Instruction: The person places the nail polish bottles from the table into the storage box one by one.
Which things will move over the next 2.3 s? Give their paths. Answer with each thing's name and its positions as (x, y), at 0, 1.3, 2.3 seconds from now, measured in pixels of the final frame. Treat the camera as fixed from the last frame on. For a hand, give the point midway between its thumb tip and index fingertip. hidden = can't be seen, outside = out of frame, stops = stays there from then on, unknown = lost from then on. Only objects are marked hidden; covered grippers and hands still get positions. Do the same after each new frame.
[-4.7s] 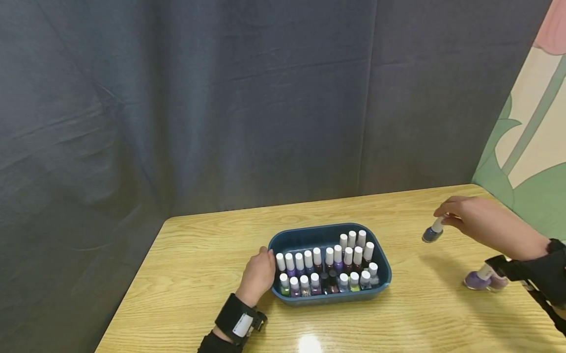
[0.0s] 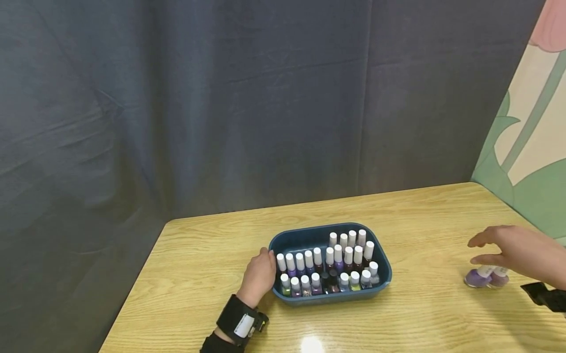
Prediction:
purple nail polish bottle: (478, 277) (447, 249) (353, 214)

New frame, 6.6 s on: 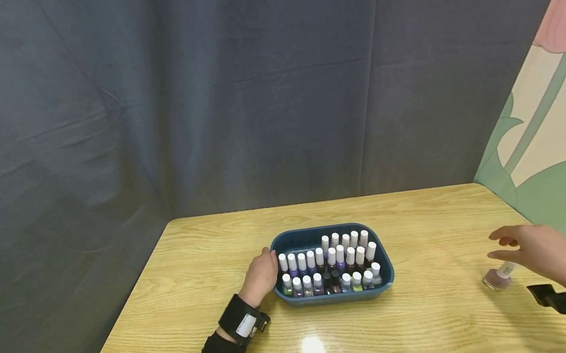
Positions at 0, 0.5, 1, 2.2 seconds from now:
mauve pink nail polish bottle: (499, 277) hidden hidden (332, 217)

